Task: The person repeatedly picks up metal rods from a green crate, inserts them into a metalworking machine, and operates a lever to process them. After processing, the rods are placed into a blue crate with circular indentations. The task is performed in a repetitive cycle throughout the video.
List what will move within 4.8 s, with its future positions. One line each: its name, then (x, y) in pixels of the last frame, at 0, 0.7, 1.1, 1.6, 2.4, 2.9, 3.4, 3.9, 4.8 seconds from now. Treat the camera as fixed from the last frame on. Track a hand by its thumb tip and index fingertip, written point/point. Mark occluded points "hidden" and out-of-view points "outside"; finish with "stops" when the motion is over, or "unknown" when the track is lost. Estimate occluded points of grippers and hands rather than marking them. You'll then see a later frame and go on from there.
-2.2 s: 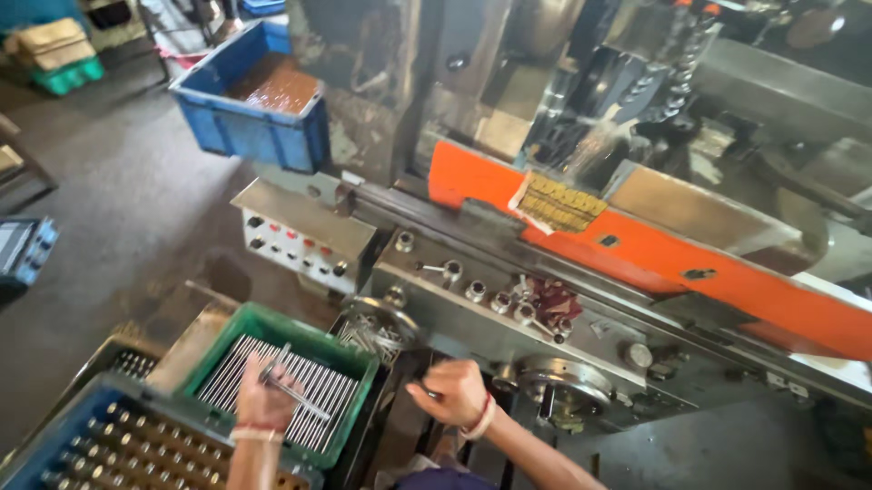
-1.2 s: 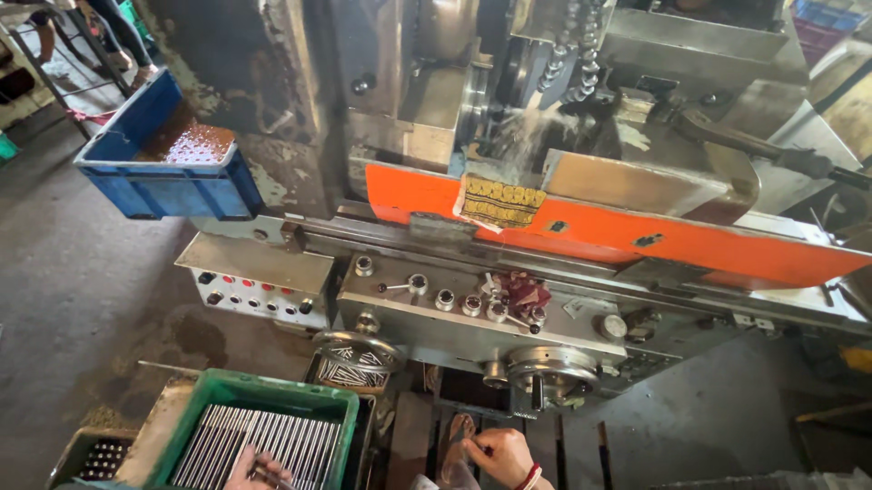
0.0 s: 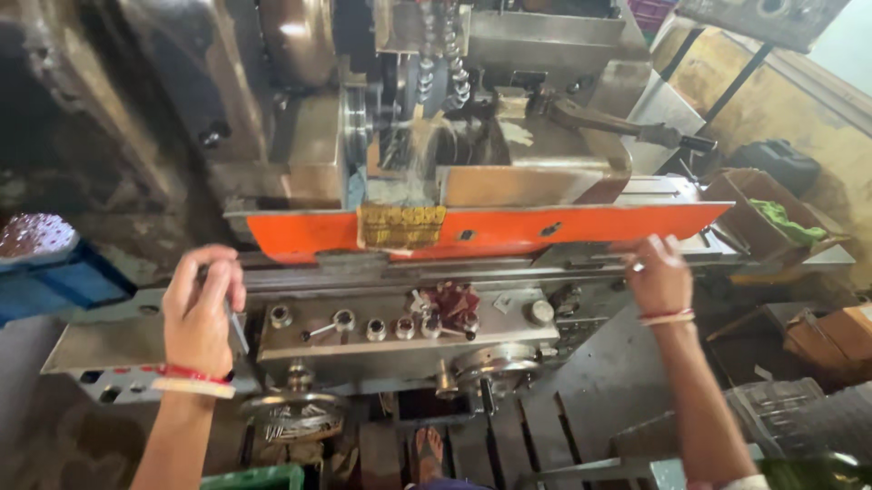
steel rod: (236, 324) (427, 208) (450, 186) (450, 184) (446, 173) (448, 174) (453, 172) (436, 146) (435, 135)
steel rod: hidden (436, 123) (436, 123) (436, 123) (436, 123) (438, 121) (425, 144) (418, 130) (418, 123)
small metal clamp collar: hidden (397, 124) (397, 124) (397, 124) (397, 124) (401, 118) (407, 146) (393, 136) (395, 136)
left hand: (225, 266)/(232, 261) (419, 153)/(423, 158) (427, 133)/(432, 144) (418, 128)/(429, 142) (406, 123)/(427, 131) (404, 133)/(414, 133) (418, 146)/(426, 140) (411, 132)/(415, 136) (404, 131)/(404, 133)
right hand: (632, 256)/(633, 246) (674, 142)/(688, 167) (688, 146)/(709, 177) (696, 140)/(717, 174) (699, 136)/(722, 169) (688, 150)/(714, 176) (701, 134)/(727, 153) (703, 130)/(727, 144) (694, 135)/(722, 147)

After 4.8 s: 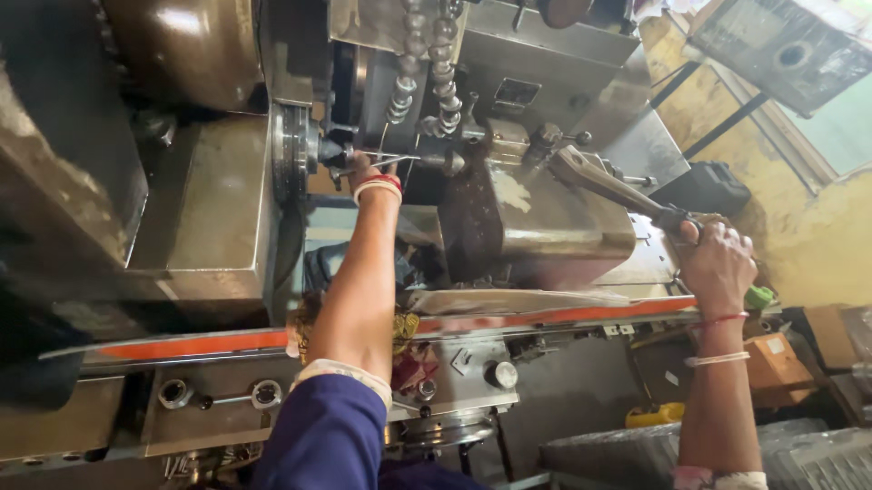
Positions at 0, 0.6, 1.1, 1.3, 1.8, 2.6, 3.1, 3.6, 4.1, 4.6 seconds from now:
steel rod: (371, 165) (354, 252) outside outside outside outside outside hidden hidden hidden
small metal clamp collar: (349, 151) (326, 149) (326, 149) (326, 149) hidden hidden hidden hidden hidden hidden
small metal clamp collar: (337, 176) (329, 205) outside outside outside outside outside outside outside outside
long metal lever with black grip: (627, 195) (639, 223) hidden hidden hidden hidden hidden hidden hidden hidden
left hand: (348, 145)/(347, 144) (366, 206)/(373, 190) outside outside outside outside outside outside outside outside
right hand: (683, 223)/(704, 238) (386, 423)/(380, 396) (191, 426)/(196, 365) (227, 427)/(212, 382) outside outside outside outside outside outside

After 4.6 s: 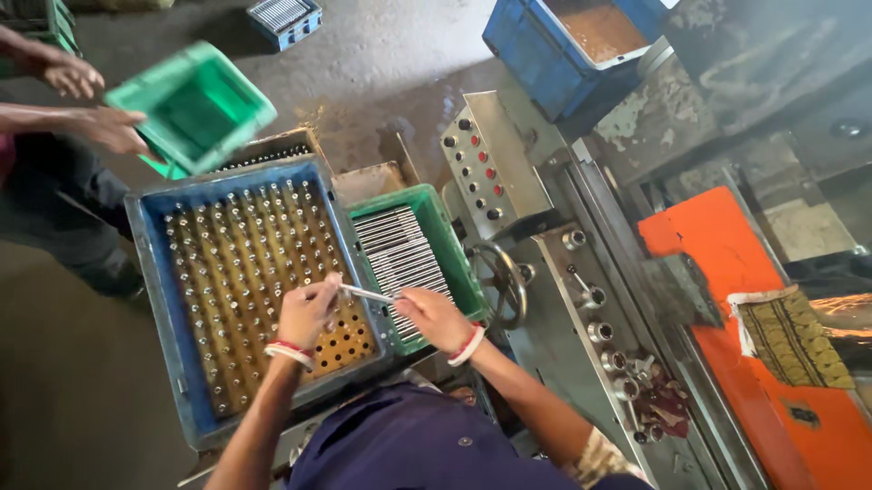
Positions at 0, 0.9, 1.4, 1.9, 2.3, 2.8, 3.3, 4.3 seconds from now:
steel rod: (365, 294) (401, 278) (381, 335) (415, 330) (441, 325) (383, 307) (476, 288) hidden
small metal clamp collar: (324, 289) (403, 272) (401, 286) (408, 298) (437, 297) (378, 272) (490, 258) hidden
small metal key wrench: hidden (444, 324) (435, 308) (454, 329) (469, 346) hidden hidden hidden
left hand: (333, 279)/(342, 301) (426, 270)/(416, 256) (428, 279)/(423, 300) (440, 294)/(432, 315) (466, 302)/(453, 315) (379, 254)/(383, 261) (503, 240)/(504, 245) outside
right hand: (395, 305)/(400, 307) (434, 336)/(441, 327) (446, 327)/(449, 316) (436, 350)/(455, 350) (450, 344)/(483, 359) (565, 439)/(568, 460) outside outside

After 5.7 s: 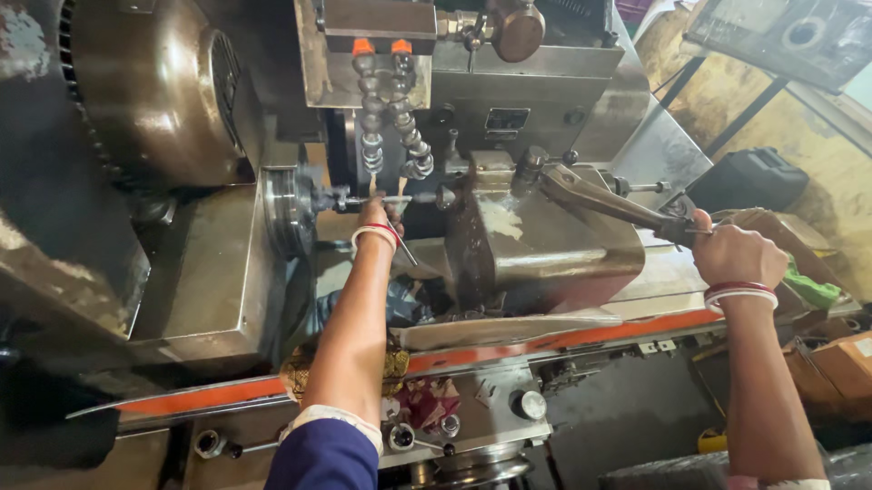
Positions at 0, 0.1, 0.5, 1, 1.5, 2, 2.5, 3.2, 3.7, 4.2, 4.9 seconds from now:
steel rod: (395, 199) (395, 199) (395, 199) (395, 199) (394, 195) (388, 223) (375, 222) (372, 210) (368, 210) (381, 235) outside
steel rod: (403, 246) (403, 245) (393, 241) (400, 241) (407, 241) (410, 230) (387, 215) (391, 197) (389, 195) stops
small metal clamp collar: (342, 200) (342, 200) (342, 200) (342, 200) (344, 198) (352, 225) (338, 218) (337, 220) (335, 220) (346, 212) outside
small metal clamp collar: hidden hidden hidden hidden hidden hidden (360, 202) (352, 198) (349, 195) (335, 196) (308, 198)
small metal key wrench: (699, 231) (699, 232) (697, 230) (698, 227) (700, 227) (701, 227) (708, 218) (687, 245) (616, 311) (513, 408) outside
long metal lever with black grip: (623, 208) (623, 209) (619, 206) (620, 204) (621, 202) (619, 201) (622, 195) (614, 209) (622, 203) (616, 230) hidden
left hand: (380, 186)/(387, 202) (379, 184)/(385, 203) (365, 185)/(376, 190) (370, 175)/(380, 196) (356, 181)/(367, 189) (366, 198)/(377, 194) (354, 192)/(362, 194) (349, 190)/(357, 189) (347, 188)/(352, 186) (387, 206)/(383, 194) outside
right hand: (702, 216)/(720, 254) (702, 216)/(719, 254) (701, 215)/(719, 254) (703, 212)/(722, 252) (703, 208)/(721, 243) (703, 211)/(720, 246) (707, 199)/(723, 230) (689, 223)/(708, 259) (684, 234)/(711, 220) (490, 391)/(501, 384) (256, 478)/(242, 439)

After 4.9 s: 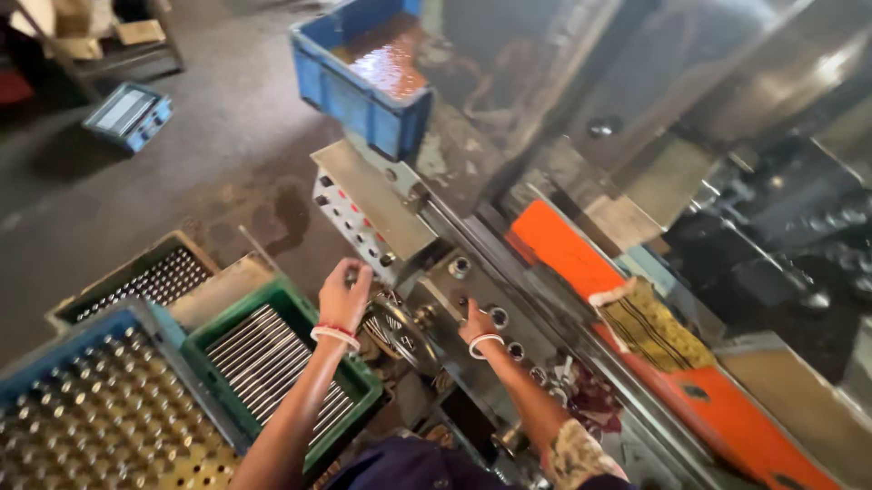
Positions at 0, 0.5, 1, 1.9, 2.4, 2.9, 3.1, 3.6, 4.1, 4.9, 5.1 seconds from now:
steel rod: (353, 279) (315, 322) (285, 320) (252, 361) (185, 477) hidden hidden hidden hidden hidden hidden
steel rod: hidden hidden hidden hidden (257, 331) (268, 345) (258, 359) (242, 375) (249, 390) (241, 471) (239, 482)
small metal clamp collar: (352, 275) (313, 318) (288, 316) hidden hidden hidden hidden (176, 378) (230, 367) (248, 396) (256, 401)
small metal key wrench: (473, 372) (345, 321) (327, 306) hidden hidden hidden hidden hidden hidden (266, 426) (277, 430)
left hand: (368, 265)/(361, 269) (334, 300)/(335, 317) (300, 298)/(300, 309) (228, 328)/(236, 328) (201, 457)/(195, 475) (222, 419)/(221, 427) (209, 406)/(199, 421) (158, 376)/(177, 393) (220, 351)/(233, 357) (273, 378)/(277, 406) (285, 388)/(286, 414)
right hand: (454, 318)/(466, 290) (359, 311)/(355, 329) (343, 300)/(339, 316) (289, 370)/(283, 363) (270, 332)/(259, 333) (278, 351)/(273, 342) (262, 369)/(260, 357) (275, 373)/(285, 371) (257, 416)/(269, 399) (290, 436)/(282, 426) (310, 436)/(296, 428)

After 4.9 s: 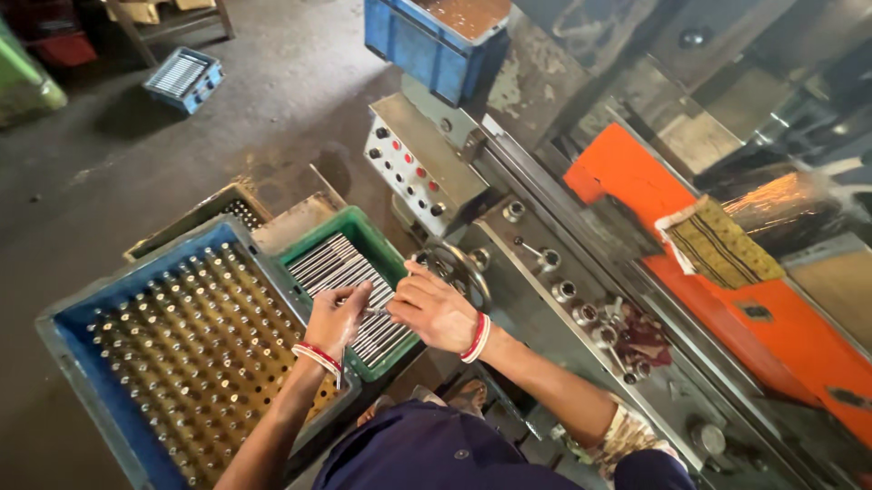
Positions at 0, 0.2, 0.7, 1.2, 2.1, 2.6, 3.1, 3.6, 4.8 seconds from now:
steel rod: (341, 361) (341, 369) (381, 329) (409, 321) (391, 307) (604, 184) (743, 210) (743, 249) (777, 235)
small metal clamp collar: (342, 301) (350, 306) (368, 316) (399, 285) (392, 277) (511, 239) (655, 194) (832, 139) (832, 139)
small metal key wrench: (376, 310) (382, 318) hidden hidden hidden hidden outside hidden outside
left hand: (366, 284)/(369, 310) (377, 293)/(377, 317) (397, 298)/(396, 324) (394, 260)/(402, 273) (391, 253)/(394, 255) (638, 122)/(642, 125) (806, 161)/(803, 160) (807, 191)/(794, 198) (808, 169)/(809, 183)
right hand: (395, 321)/(390, 310) (409, 326)/(399, 317) (410, 358)/(431, 382) (522, 357)/(522, 392) (579, 475)/(589, 482) outside outside outside outside

